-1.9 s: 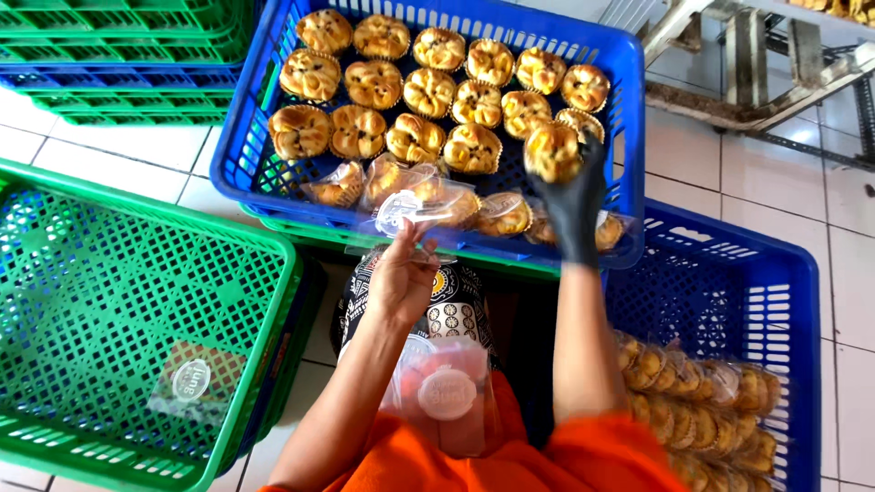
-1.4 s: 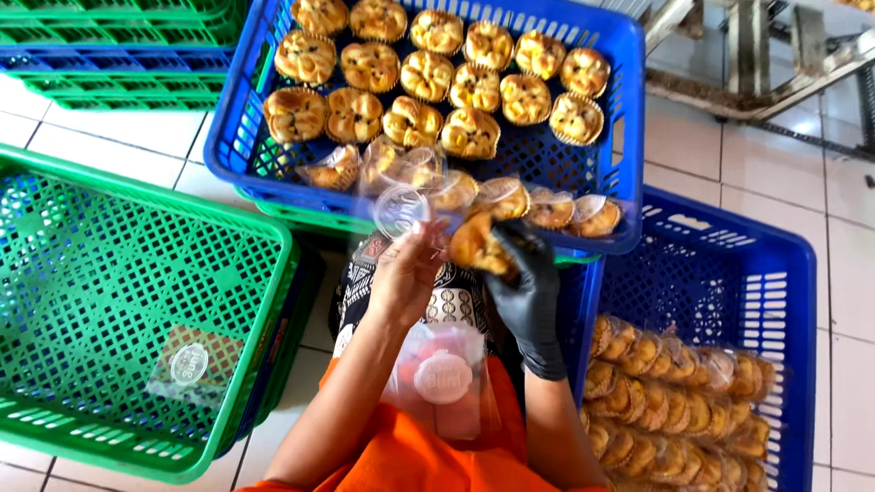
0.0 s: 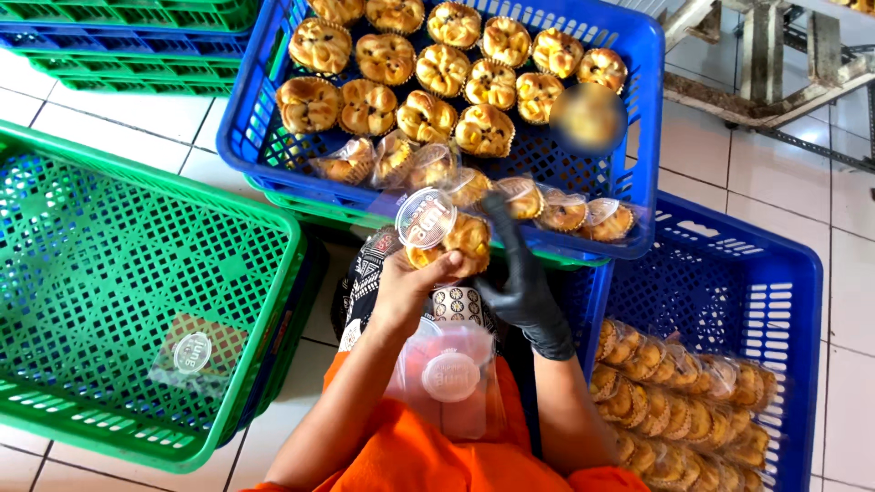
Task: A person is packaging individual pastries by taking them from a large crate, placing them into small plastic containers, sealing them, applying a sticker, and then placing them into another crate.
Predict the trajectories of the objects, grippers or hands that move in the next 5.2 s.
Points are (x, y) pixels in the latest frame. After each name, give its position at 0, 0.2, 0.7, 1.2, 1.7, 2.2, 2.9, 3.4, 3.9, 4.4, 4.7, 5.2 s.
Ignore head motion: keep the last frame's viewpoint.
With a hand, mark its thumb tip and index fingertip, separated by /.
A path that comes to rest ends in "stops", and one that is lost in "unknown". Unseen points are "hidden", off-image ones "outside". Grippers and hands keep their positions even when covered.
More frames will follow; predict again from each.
golden pastry in paper cup: (454, 243) (422, 226) (327, 132) (313, 151) stops
golden pastry in paper cup: (484, 130) (484, 130) (484, 130) (484, 130) (484, 130) (484, 130) (513, 193) (485, 233) (476, 229) (609, 170) stops
clear plastic bag with logo: (431, 224) (419, 219) (313, 133) (312, 150) stops
clear plastic bag with logo: hidden hidden hidden (419, 348) (457, 285) (448, 200) (421, 180) (453, 180) (475, 217) (606, 167) stops
left hand: (468, 253)/(456, 248) (459, 252)/(449, 253) (402, 280)/(372, 270) (395, 325)/(385, 307) (438, 294)/(454, 270) (435, 220)/(435, 224) (419, 196)/(431, 196) (472, 229)/(470, 219) (500, 257)/(486, 259) (424, 364)/(395, 337) (391, 318)/(400, 317) (415, 324)/(416, 323)
right hand: (472, 272)/(484, 204) (451, 251)/(439, 233) (320, 150)/(307, 112) (406, 205)/(402, 171) (489, 275)/(483, 273) (482, 150)/(511, 112) (491, 213)/(548, 167) (468, 254)/(506, 219) (481, 263)/(489, 210) (618, 179)/(622, 167) (618, 198)/(608, 155) (527, 270)/(528, 261)

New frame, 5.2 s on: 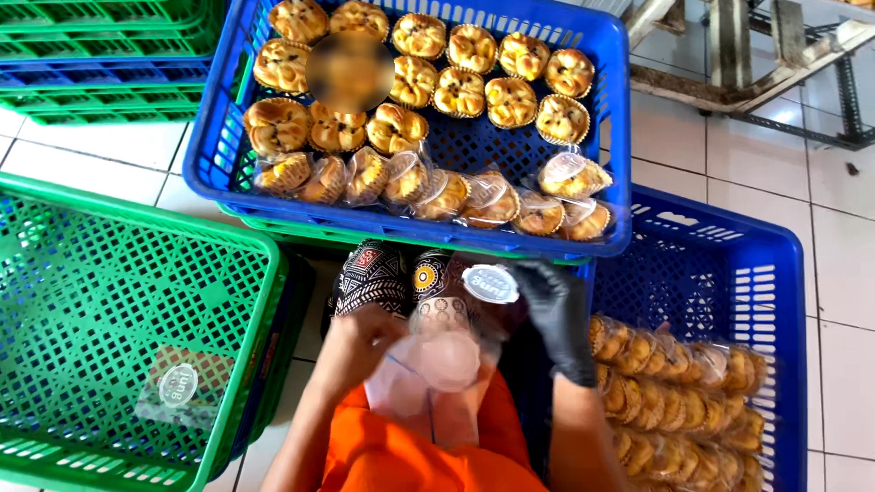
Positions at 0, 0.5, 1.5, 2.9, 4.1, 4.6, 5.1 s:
golden pastry in paper cup: (396, 130) (396, 130) (505, 124) (493, 208) (451, 220) (483, 205) (537, 150)
clear plastic bag with logo: (488, 287) (410, 245) (378, 180) (415, 211) (443, 210) (479, 202) (533, 148)
left hand: (401, 337)/(402, 336) (401, 257)/(406, 264) (354, 192)/(367, 190) (408, 206)/(422, 212) (452, 235)/(457, 239) (512, 232)/(495, 234) (418, 336)/(404, 317)
right hand: (509, 274)/(509, 264) (423, 200)/(419, 183) (522, 117)/(502, 103) (476, 219)/(518, 193) (456, 255)/(469, 227) (482, 231)/(500, 194) (536, 164)/(539, 138)

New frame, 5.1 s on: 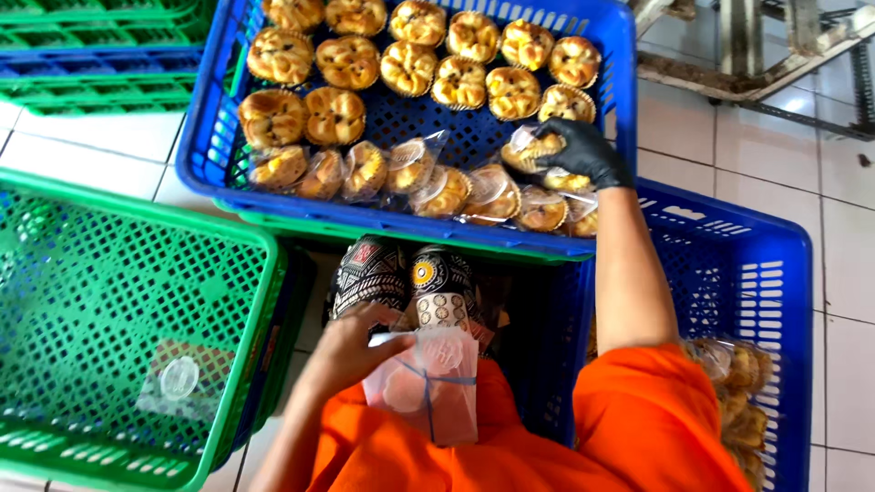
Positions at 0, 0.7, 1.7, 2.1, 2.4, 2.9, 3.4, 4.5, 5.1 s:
golden pastry in paper cup: (334, 116) (334, 116) (364, 58) (409, 220) (426, 258) (410, 263) (409, 268) (497, 132) (493, 146)
clear plastic bag with logo: hidden (398, 282) (263, 199) (335, 206) (354, 233) (380, 234) (393, 251) (490, 132) (490, 144)
left hand: (409, 341)/(395, 320) (394, 299)/(402, 302) (260, 212)/(280, 210) (345, 216)/(359, 213) (389, 254)/(393, 254) (415, 270)/(401, 235) (427, 297)/(429, 268) (386, 338)/(369, 315) (385, 388)/(368, 351)
right hand: (532, 162)/(535, 134) (412, 292)/(413, 275) (350, 82)/(375, 35) (429, 246)/(431, 192) (435, 288)/(466, 234) (407, 292)/(448, 246) (418, 298)/(442, 277) (490, 143)/(501, 118) (458, 354)/(466, 312)

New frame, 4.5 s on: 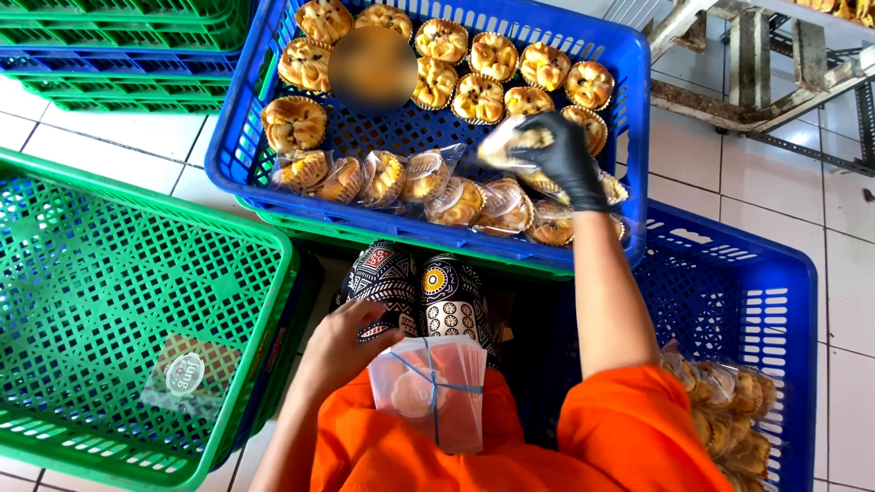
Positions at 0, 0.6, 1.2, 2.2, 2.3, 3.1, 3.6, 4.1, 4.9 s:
bundle of plastic bags with blue band: (432, 388) (425, 390) (430, 358) (424, 315) (422, 313) (423, 321) (431, 323) (447, 332) (427, 396)
loose stack of clear plastic bags: hidden hidden hidden hidden hidden hidden (398, 305) (413, 318) (426, 313)
left hand: (399, 337)/(383, 314) (393, 387)/(378, 350) (397, 348)/(379, 324) (401, 300)/(381, 301) (397, 300)/(383, 302) (398, 311)/(399, 316) (399, 324)/(377, 322) (389, 367)/(394, 368) (387, 322)/(380, 319)
right hand: (510, 154)/(522, 131) (468, 357)/(478, 316) (471, 329)/(474, 331) (423, 306)/(442, 286) (426, 302)/(440, 292) (425, 299)/(441, 302) (415, 291)/(428, 276) (451, 263)/(459, 260) (448, 357)/(456, 303)

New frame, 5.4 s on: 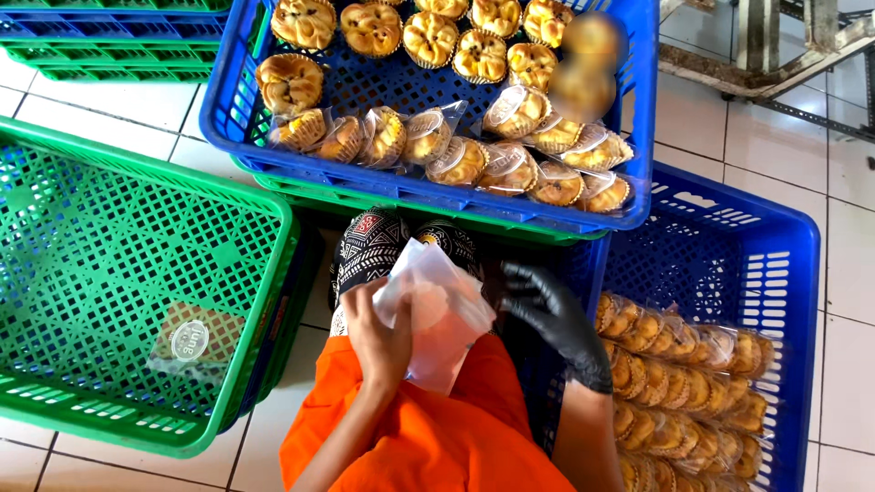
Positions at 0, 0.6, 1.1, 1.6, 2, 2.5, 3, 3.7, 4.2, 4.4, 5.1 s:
golden pastry in paper cup: (584, 90) (584, 90) (584, 90) (584, 90) (585, 79) (613, 38) (489, 163) (461, 182) (478, 193) (477, 196) (464, 199)
clear plastic bag with logo: hidden hidden (418, 291) (426, 281) (404, 116) (405, 106) (422, 132) (439, 154) (443, 169) (441, 172) (430, 151)
left hand: (408, 300)/(387, 283) (388, 262)/(377, 266) (378, 253)/(384, 247) (430, 257)/(425, 260) (403, 140)/(406, 147) (400, 124)/(409, 129) (416, 149)/(431, 148) (465, 190)/(455, 185) (479, 198)/(470, 184) (432, 172)/(453, 161) (401, 154)/(417, 119)
right hand: (504, 304)/(505, 267) (475, 279)/(482, 237) (446, 267)/(457, 222) (445, 237)/(448, 219) (560, 81)/(598, 72) (585, 48)/(618, 23) (490, 187)/(510, 141) (479, 225)/(519, 159) (467, 226)/(511, 162) (472, 235)/(513, 173) (457, 243)/(508, 185)

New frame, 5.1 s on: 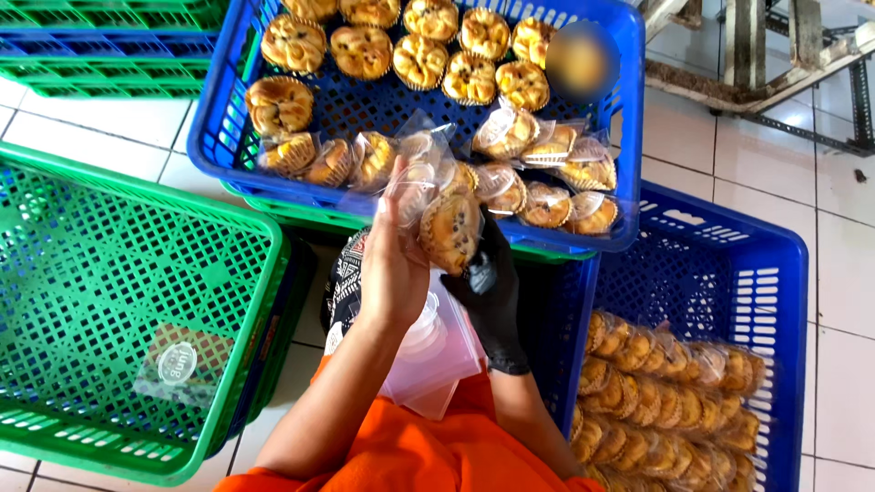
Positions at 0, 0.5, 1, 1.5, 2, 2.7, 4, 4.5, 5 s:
golden pastry in paper cup: (451, 230) (461, 256) (462, 251) (468, 245) (448, 247) (470, 127) stops
clear plastic bag with logo: (414, 191) (415, 184) (431, 178) (438, 196) (440, 233) (468, 124) stops
loose stack of clear plastic bags: (429, 339) (429, 339) (429, 339) (429, 339) (429, 339) (419, 329) (434, 315) (418, 322) (415, 328)
left hand: (385, 197)/(402, 158) (378, 201)/(422, 182) (357, 193)/(407, 194) (439, 224)/(449, 199) (463, 247)/(457, 241) (388, 311)/(381, 295) (394, 288)/(405, 283) (387, 294)/(388, 280) (393, 299)/(392, 300)
right hand: (445, 276)/(495, 217) (466, 294)/(509, 200) (478, 278)/(473, 238) (455, 272)/(507, 233) (459, 273)/(479, 219) (476, 147)/(476, 117) (423, 342)/(434, 332) (454, 332)/(460, 285) (427, 303)/(434, 288)

